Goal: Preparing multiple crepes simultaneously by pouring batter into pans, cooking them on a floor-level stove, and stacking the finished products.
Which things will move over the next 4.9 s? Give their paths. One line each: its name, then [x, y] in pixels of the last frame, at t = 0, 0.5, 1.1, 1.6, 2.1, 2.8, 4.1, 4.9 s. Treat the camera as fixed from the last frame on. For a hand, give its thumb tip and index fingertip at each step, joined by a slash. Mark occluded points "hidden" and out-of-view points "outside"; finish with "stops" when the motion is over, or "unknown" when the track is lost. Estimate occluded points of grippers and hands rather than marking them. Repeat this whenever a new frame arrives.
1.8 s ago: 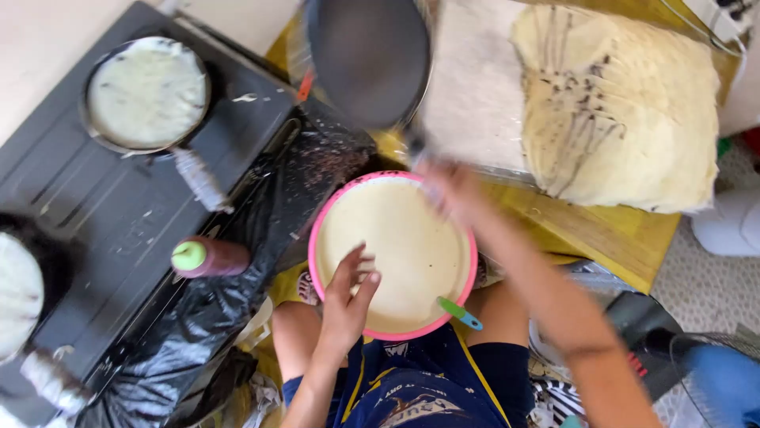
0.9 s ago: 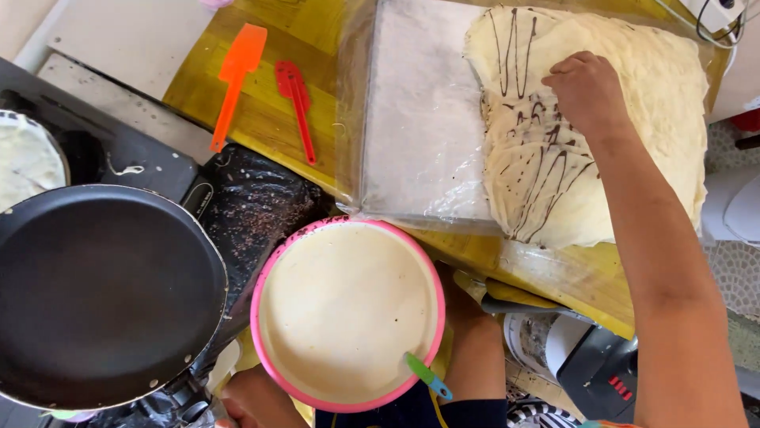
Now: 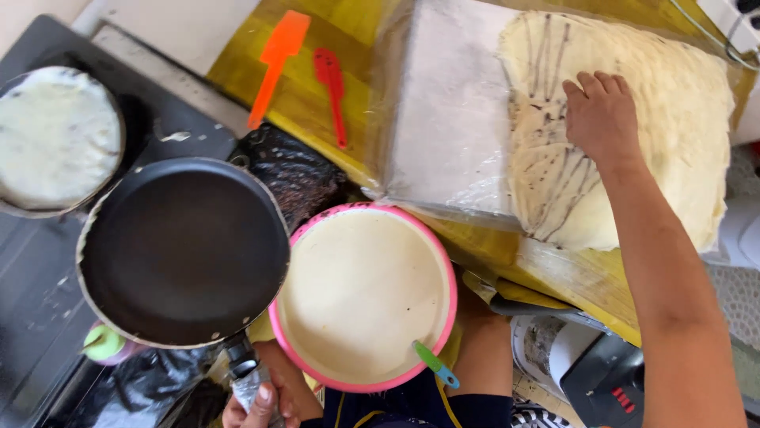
black frying pan with wrapped handle: [184, 253] outside [294, 338] [400, 344] [168, 376] [268, 341] [328, 292] [323, 294]
squeeze bottle of chocolate sauce with green cap: [110, 345] [110, 345] [331, 418] [437, 385] [278, 337] [160, 333] stops
ladle with green handle: [429, 358] [429, 358] [429, 358] [429, 358] [429, 358] [429, 339] [433, 380] outside
left hand: [265, 391]/[277, 384] outside outside outside outside outside [310, 363]/[299, 385] [316, 382]/[335, 393]
right hand: [570, 106]/[570, 83] [266, 306]/[236, 258] [382, 398]/[370, 330] [467, 375]/[464, 317] [305, 324]/[293, 273] [454, 316]/[460, 311] [517, 345]/[511, 316] [478, 368]/[455, 351]

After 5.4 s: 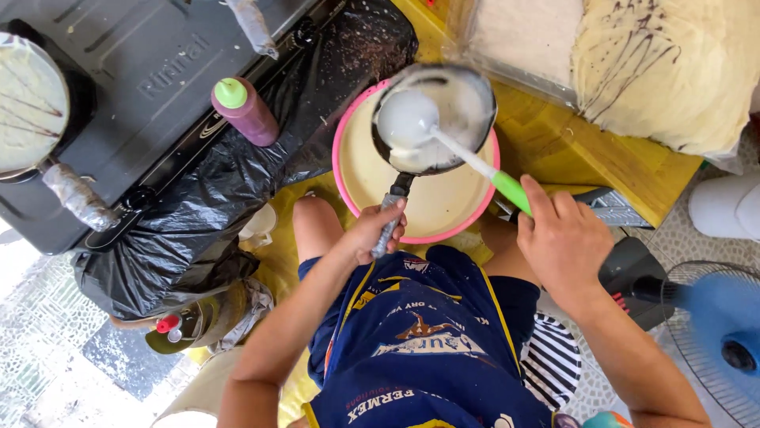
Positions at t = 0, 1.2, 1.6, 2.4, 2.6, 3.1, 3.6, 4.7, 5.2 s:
black frying pan with wrapped handle: [435, 120] [472, 160] [469, 156] [466, 167] [468, 170] [451, 168] [411, 129] [364, 159] outside
ladle with green handle: [465, 156] [501, 149] [530, 152] [495, 144] [491, 147] [514, 146] [479, 207] [478, 236] [478, 236]
left hand: [402, 202]/[402, 224] [432, 266]/[426, 268] [419, 257]/[411, 259] [410, 246]/[406, 262] [411, 250]/[406, 263] [398, 241]/[389, 258] [370, 236]/[347, 243] [365, 253]/[360, 259] [261, 19]/[282, 40]
right hand: [535, 207]/[529, 176] [577, 211]/[573, 177] [604, 219]/[600, 185] [570, 202]/[559, 173] [557, 207]/[549, 174] [549, 213]/[558, 186] [510, 240]/[504, 220] [294, 27]/[291, 44] [421, 6]/outside

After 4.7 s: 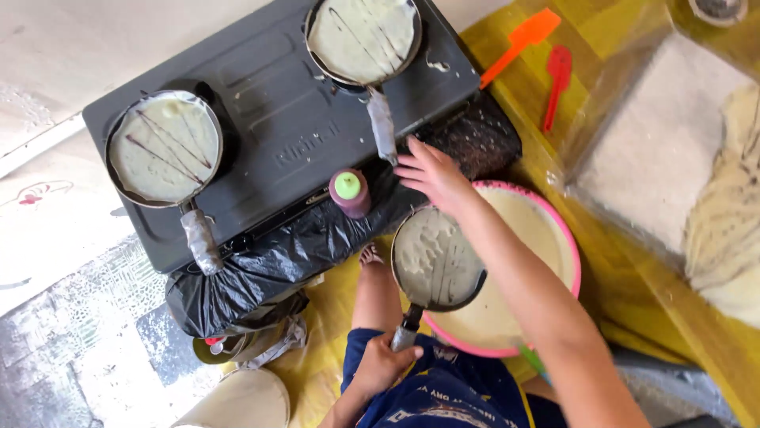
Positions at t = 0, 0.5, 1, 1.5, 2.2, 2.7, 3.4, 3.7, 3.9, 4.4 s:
black frying pan with wrapped handle: [439, 258] [367, 51] [345, 49] [344, 60] stops
black frying pan with wrapped handle: [363, 36] [506, 20] [688, 177] outside [708, 103] [222, 255] [467, 300] [508, 320] [504, 313] [196, 283]
squeeze bottle of chocolate sauce with green cap: [350, 193] [350, 193] [350, 193] [350, 193] [350, 193] [350, 193] [498, 331] [546, 357] [565, 387] [363, 206]
left hand: [417, 352]/[410, 355] [388, 124]/[398, 140] [352, 126]/[373, 141] [420, 299]/[429, 334] [525, 318]/[523, 290] [312, 377]/[303, 362] [424, 378]/[409, 393] [457, 392]/[442, 403] [452, 388]/[438, 398] [276, 391]/[274, 399]
right hand: [416, 142]/[405, 145] [542, 163]/[515, 142] [697, 299]/[687, 319] outside [663, 223]/[651, 238] [355, 241]/[393, 191] [507, 357]/[522, 313] [555, 384]/[573, 349] [565, 412]/[580, 358] [351, 227]/[373, 185]

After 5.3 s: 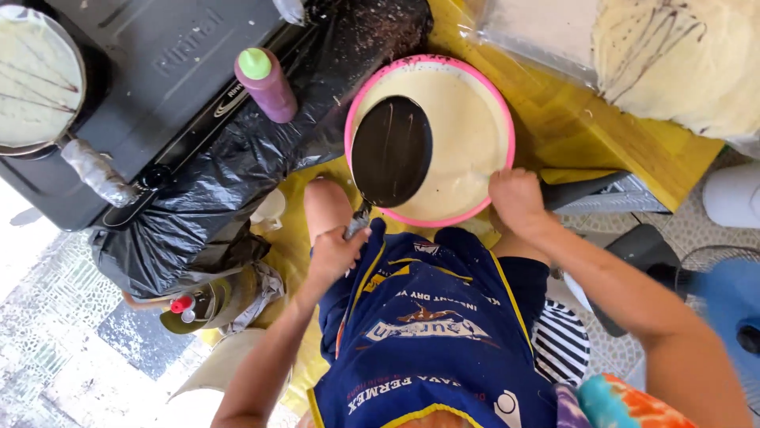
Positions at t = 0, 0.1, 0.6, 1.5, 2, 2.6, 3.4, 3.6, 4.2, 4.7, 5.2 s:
black frying pan with wrapped handle: [391, 152] [387, 141] [399, 124] [401, 102] [452, 143] [474, 136] [429, 134] [422, 133] [426, 128] [409, 132] [51, 31]
black frying pan with wrapped handle: [26, 81] [26, 81] [26, 81] [26, 81] [26, 81] [26, 81] [26, 81] [26, 81] [26, 81] [26, 81] outside
ladle with green handle: [489, 196] [501, 153] [489, 158] [477, 125] [490, 139] [511, 134] [482, 189] [475, 193] [471, 209] [473, 216] [475, 222]
left hand: [368, 234]/[353, 253] [360, 222]/[342, 241] [367, 190]/[355, 210] [394, 201]/[397, 215] [418, 190]/[408, 213] [421, 220]/[410, 235] [341, 191]/[336, 195] [348, 187]/[345, 194] [362, 201]/[351, 197] [355, 202]/[350, 205] [147, 144]/[173, 161]
right hand: [503, 183]/[502, 183] [530, 165]/[529, 163] [546, 194]/[543, 171] [542, 178]/[531, 148] [534, 199]/[542, 169] [551, 201]/[563, 172] [508, 214]/[506, 197] [496, 216]/[498, 199] [483, 219]/[485, 216] [108, 178]/[126, 176] [179, 48]/[149, 58]

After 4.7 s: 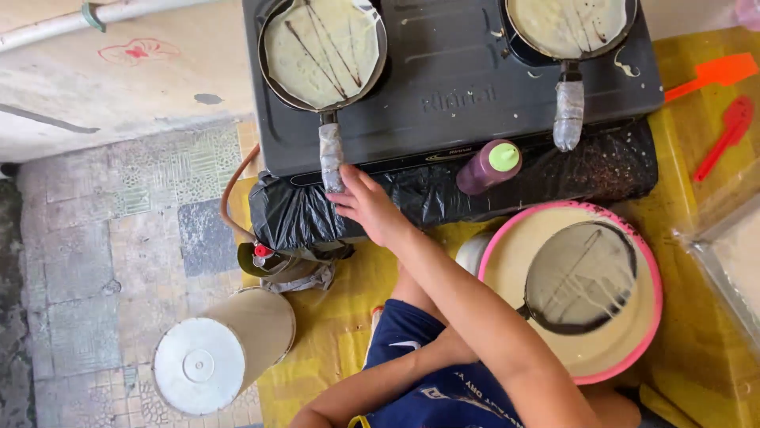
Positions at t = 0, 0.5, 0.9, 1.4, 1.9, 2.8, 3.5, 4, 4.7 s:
black frying pan with wrapped handle: [581, 277] [393, 53] [306, 45] hidden hidden [308, 54] stops
black frying pan with wrapped handle: [322, 50] outside [657, 185] outside outside [398, 174] [543, 290] [580, 314] [322, 200]
squeeze bottle of chocolate sauce with green cap: [489, 166] [489, 166] [489, 166] [489, 166] [489, 166] [489, 166] [572, 320] [626, 399] [484, 161]
left hand: [480, 291]/[472, 289] [386, 160]/[390, 180] [311, 129]/[335, 148] unknown
right hand: [342, 165]/[339, 161] [537, 166]/[493, 147] [668, 351]/[626, 306] outside outside [485, 206]/[530, 182] [572, 351]/[587, 310] [613, 421]/[637, 380] [461, 183]/[515, 148]

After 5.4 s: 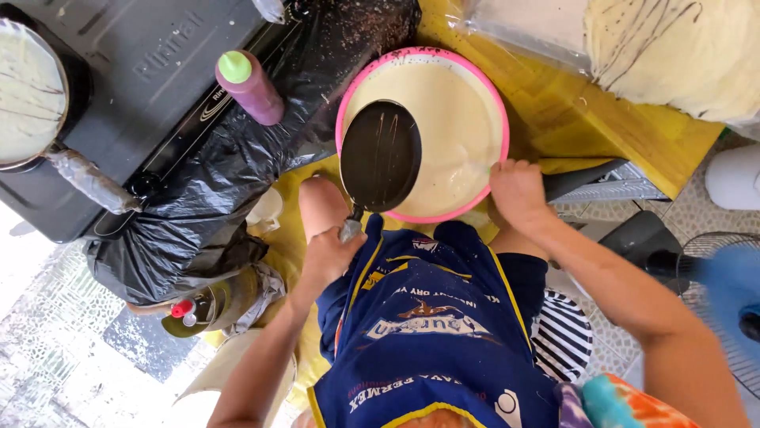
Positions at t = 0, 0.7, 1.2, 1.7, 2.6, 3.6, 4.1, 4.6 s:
black frying pan with wrapped handle: [380, 156] [389, 125] [366, 113] [417, 98] [462, 141] [443, 137] [436, 132] [422, 117]
ladle with green handle: [489, 178] [471, 156] [464, 115] [470, 158] [528, 143] [522, 121] [523, 118] [501, 170]
left hand: [368, 238]/[345, 246] [367, 191]/[356, 207] [354, 184]/[355, 210] [410, 194]/[407, 210] [420, 226]/[406, 234] [401, 213]/[387, 227] [400, 212]/[386, 225] [339, 179]/[327, 197]
right hand: [504, 177]/[504, 175] [532, 197]/[523, 168] [526, 162]/[513, 132] [542, 208]/[527, 182] [559, 212]/[567, 182] [549, 194]/[550, 161] [546, 197]/[553, 165] [526, 218]/[522, 191]

